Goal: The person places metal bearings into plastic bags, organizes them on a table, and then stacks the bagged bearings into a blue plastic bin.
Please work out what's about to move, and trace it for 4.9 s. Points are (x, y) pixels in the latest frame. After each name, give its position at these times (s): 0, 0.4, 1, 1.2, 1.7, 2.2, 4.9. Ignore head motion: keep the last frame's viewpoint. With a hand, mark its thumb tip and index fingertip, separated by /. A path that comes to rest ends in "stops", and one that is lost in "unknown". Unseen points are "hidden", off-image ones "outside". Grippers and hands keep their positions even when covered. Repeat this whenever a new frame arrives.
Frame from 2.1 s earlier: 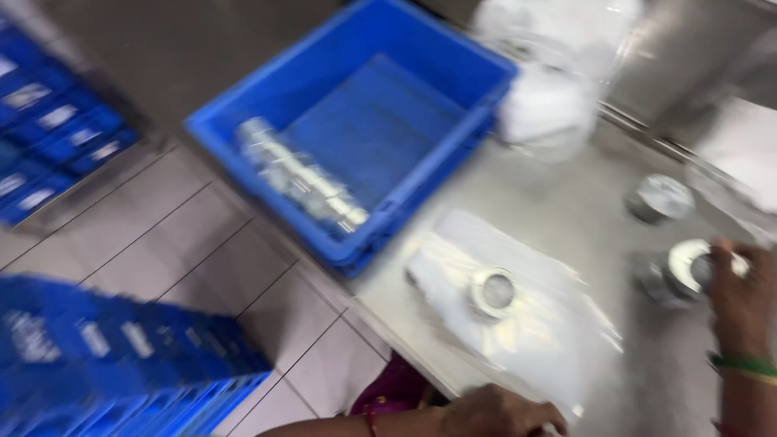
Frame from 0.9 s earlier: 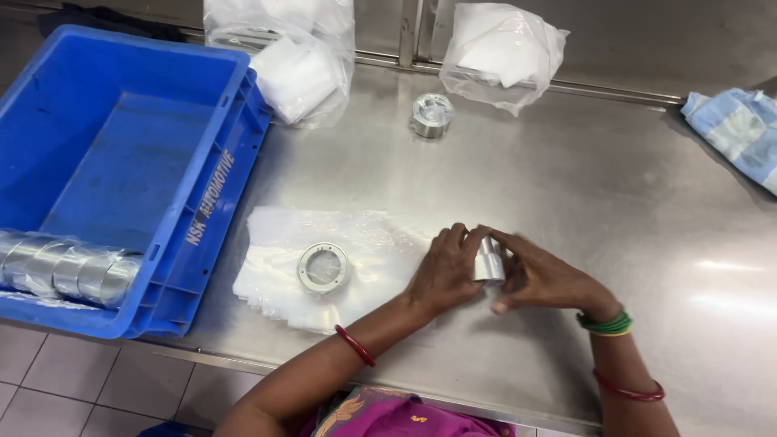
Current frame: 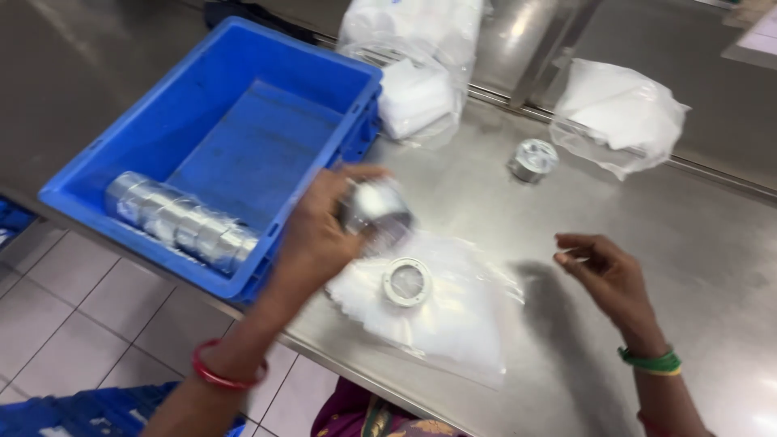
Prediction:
bagged metal bearing: (376, 212) (287, 178) (289, 214) (276, 197) stops
bagged metal bearing: (532, 160) (540, 164) (471, 166) (327, 141) (289, 176) (264, 200) hidden
left hand: (388, 226)/(384, 175) (294, 187)/(300, 158) (318, 162)/(315, 201) (248, 121)/(259, 138) (244, 119)/(258, 144) (287, 154)/(289, 181) unknown
right hand: (560, 265)/(558, 245) (515, 179)/(540, 139) (484, 164)/(486, 139) (346, 163)/(332, 122) (268, 207)/(267, 202) (507, 207)/(495, 200) outside/(766, 382)

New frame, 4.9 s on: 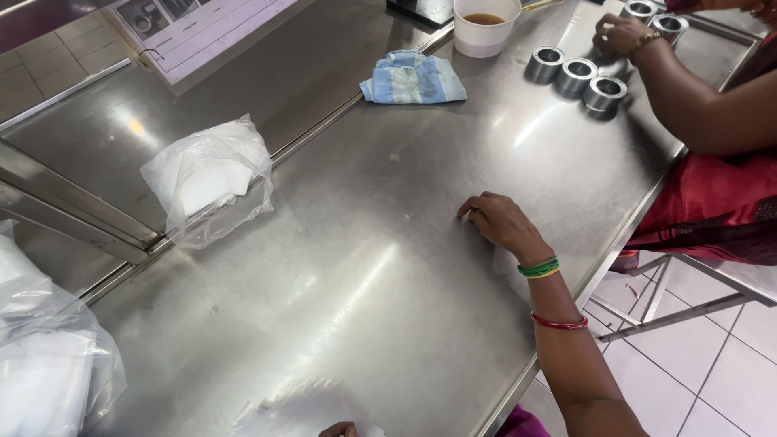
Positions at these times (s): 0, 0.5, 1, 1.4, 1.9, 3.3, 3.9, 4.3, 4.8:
clear packet of white plastic bags: (212, 180) (212, 180) (212, 180) (212, 180) (212, 180) (229, 164) (383, 254) (412, 301) (407, 322)
right hand: (473, 211)/(464, 214) (478, 209)/(468, 200) (473, 213)/(471, 204) (474, 213)/(469, 207) (474, 222)/(469, 216) (246, 106)/(231, 105) (434, 125)/(409, 130) (482, 277)/(439, 212) (493, 304)/(481, 292)

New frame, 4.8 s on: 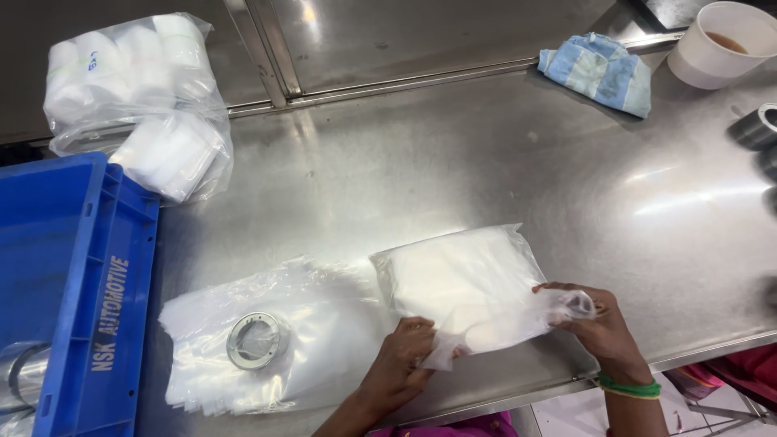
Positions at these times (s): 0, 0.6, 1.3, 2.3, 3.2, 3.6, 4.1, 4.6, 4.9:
clear packet of white plastic bags: (467, 289) (456, 297) (510, 245) (415, 130) (344, 59) stops
metal bearing: outside outside outside outside outside (609, 252) (425, 277) (381, 292) (358, 333)
left hand: (448, 358)/(460, 353) (435, 301)/(398, 238) (463, 267)/(469, 258) (445, 353)/(447, 346) (439, 324)/(437, 322) (411, 343)/(387, 313) (371, 338)/(361, 338) (374, 349)/(361, 352) (369, 326)/(365, 332)
right hand: (552, 320)/(544, 304) (503, 287)/(533, 242) (510, 258)/(530, 188) (445, 106)/(445, 102) (408, 109)/(413, 109) (607, 229)/(619, 201) (444, 291)/(438, 238) (402, 309)/(402, 252) (394, 331)/(387, 278)

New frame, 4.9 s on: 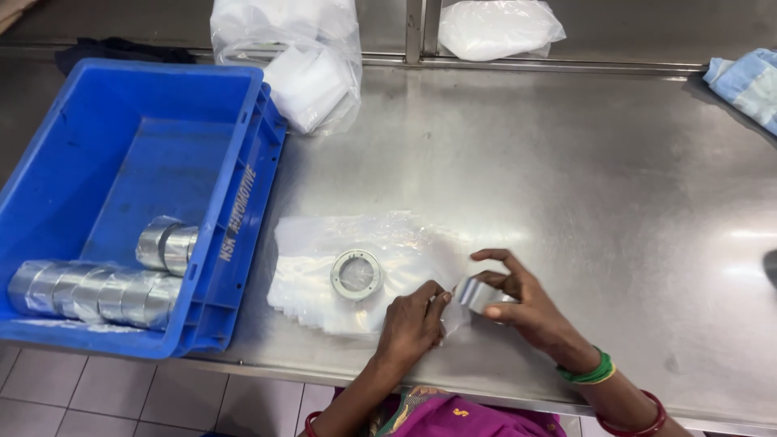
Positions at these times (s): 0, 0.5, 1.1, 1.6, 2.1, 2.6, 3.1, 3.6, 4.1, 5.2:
metal bearing: (482, 297) (491, 288) (500, 280) (544, 294) (521, 183) stops
metal bearing: hidden outside outside outside outside outside (568, 266) (464, 294) (505, 294) (570, 220)
left hand: (448, 298)/(441, 303) (481, 280)/(473, 287) (487, 292)/(475, 270) (494, 335)/(483, 296) (435, 305)/(433, 298) (435, 309)/(425, 306) (447, 294)/(442, 295) (453, 272)/(443, 277) (474, 326)/(471, 273) (472, 340)/(465, 296)
right hand: (480, 309)/(477, 258) (462, 319)/(470, 264) (509, 310)/(498, 296) (532, 285)/(553, 262) (538, 178)/(552, 162) (672, 273)/(740, 268) (552, 275)/(570, 239) (465, 297)/(475, 261) (503, 316)/(507, 311) (578, 197)/(584, 194)

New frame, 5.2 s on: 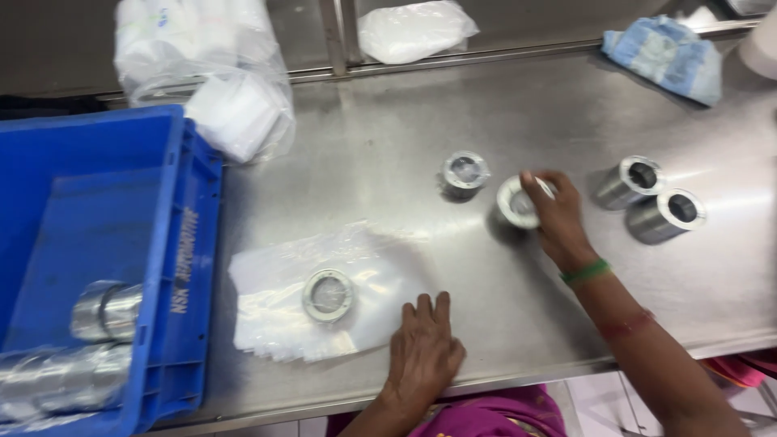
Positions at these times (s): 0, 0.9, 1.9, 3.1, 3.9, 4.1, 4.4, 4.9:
metal bearing: (521, 203) (515, 158) stops
metal bearing: (634, 181) (479, 297) (478, 290) (500, 209) stops
metal bearing: hidden hidden hidden (605, 245) (432, 311) (416, 305) (439, 297) (474, 284)
left hand: (454, 337)/(439, 295) (429, 301)/(421, 303) (458, 315)/(450, 286) (413, 317)/(410, 319) (406, 303)/(401, 312) (410, 289)/(409, 298) (488, 323)/(472, 290) (484, 303)/(455, 280)
right hand: (523, 179)/(527, 175) (469, 315)/(469, 258) (487, 310)/(495, 313) (575, 212)/(589, 202) (434, 308)/(445, 274) (435, 317)/(441, 263) (466, 328)/(457, 296) (487, 327)/(478, 297)

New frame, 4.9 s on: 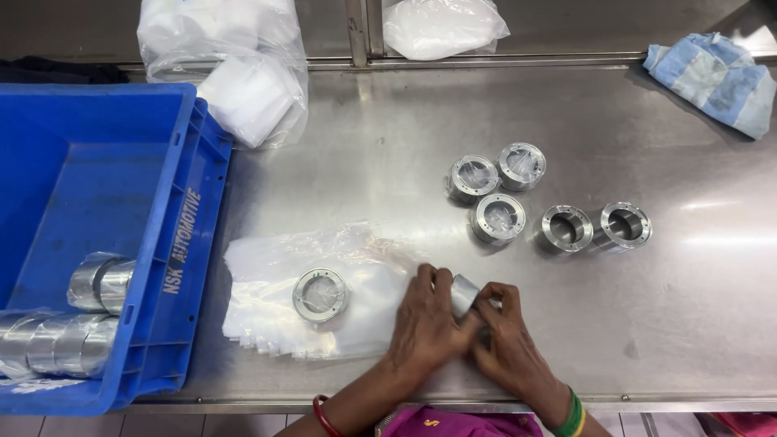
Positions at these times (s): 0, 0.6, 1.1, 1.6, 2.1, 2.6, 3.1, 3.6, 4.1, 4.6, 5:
metal bearing: (565, 231) (565, 231) (565, 231) (465, 319) (425, 304) (451, 306) (486, 299) (487, 259) (498, 213) stops
metal bearing: (623, 227) (623, 227) (623, 227) (623, 227) (623, 227) (623, 227) (623, 227) (623, 227) (539, 277) (412, 310) (425, 321)
metal bearing: (461, 295) (500, 250) (446, 193) stops
left hand: (475, 314)/(447, 287) (447, 351)/(439, 317) (408, 324)/(404, 323) (417, 310)/(415, 313) (432, 287)/(429, 294) (440, 324)/(436, 290) (476, 324)/(460, 304) (429, 322)/(423, 303) (426, 325)/(413, 320) (399, 304)/(395, 314) (488, 347)/(481, 321)
right hand: (477, 337)/(471, 307) (503, 225)/(516, 214) (477, 181)/(498, 158) (456, 327)/(465, 274) (425, 318)/(432, 268) (470, 321)/(472, 323) (470, 312)/(489, 273) (499, 231)/(502, 215) (518, 294)/(544, 244) (428, 293)/(440, 273) (450, 331)/(447, 301)

